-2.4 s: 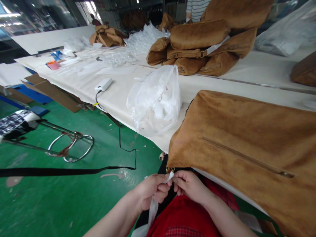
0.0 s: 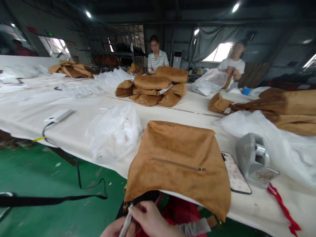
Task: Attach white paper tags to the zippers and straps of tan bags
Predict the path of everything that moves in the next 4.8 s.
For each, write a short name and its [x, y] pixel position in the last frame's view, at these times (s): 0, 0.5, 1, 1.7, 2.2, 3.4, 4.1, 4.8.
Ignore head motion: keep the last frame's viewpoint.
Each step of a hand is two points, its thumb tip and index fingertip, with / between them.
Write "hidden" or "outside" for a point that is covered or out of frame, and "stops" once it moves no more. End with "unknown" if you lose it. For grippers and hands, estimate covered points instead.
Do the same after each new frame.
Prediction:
tan bag with zippers: [179, 165] [181, 164] [155, 143] [175, 160] [162, 155] hidden [176, 159] [176, 159]
white paper strip: [127, 222] hidden hidden hidden hidden [122, 201] stops
white paper strip: hidden hidden hidden hidden hidden hidden [105, 219] [115, 218]
left hand: [133, 225]/outside [134, 178]/[132, 177] [143, 144]/[158, 117] unknown

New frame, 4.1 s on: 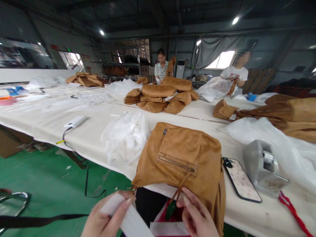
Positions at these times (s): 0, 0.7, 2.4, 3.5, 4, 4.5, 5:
white paper strip: [123, 214] [130, 216] [150, 219] [173, 195] [182, 183] [186, 181] [186, 178]
left hand: [129, 201]/[132, 200] [141, 212]/[139, 218] [157, 226]/[147, 228] [175, 194]/[169, 206] [183, 180]/[181, 192] [187, 180]/[185, 192] [186, 178]/[186, 187]
right hand: [184, 197]/[181, 190] [169, 209]/[166, 209] [180, 207]/[180, 206] [201, 183]/[197, 172] [199, 183]/[196, 170] [198, 182]/[193, 174] [194, 179]/[190, 171]

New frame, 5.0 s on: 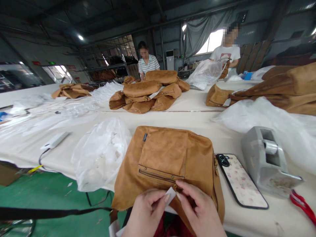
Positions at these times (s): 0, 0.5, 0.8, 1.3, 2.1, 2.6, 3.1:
white paper strip: [170, 196] [169, 193] [171, 190] [173, 190] [170, 188] [171, 189] [174, 190]
left hand: [169, 196]/[171, 206] [169, 193]/[171, 204] [171, 188]/[174, 197] [176, 186]/[180, 191] [169, 184]/[171, 193] [169, 188]/[168, 197] [166, 208]/[172, 194]
right hand: [180, 195]/[175, 184] [183, 191]/[176, 186] [183, 192]/[175, 186] [183, 193]/[175, 186] [170, 190]/[169, 203] [171, 191]/[171, 203] [172, 190]/[174, 206]

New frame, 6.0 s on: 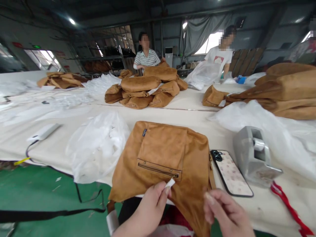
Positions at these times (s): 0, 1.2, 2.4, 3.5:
white paper strip: [170, 184] [169, 187] [171, 189] [170, 191]
left hand: [168, 188]/[168, 200] [167, 182]/[167, 199] [162, 202]/[169, 192] [166, 191]/[165, 204]
right hand: [210, 199]/[208, 208] [171, 191]/[169, 201] [175, 189]/[170, 204] [167, 194]/[167, 206]

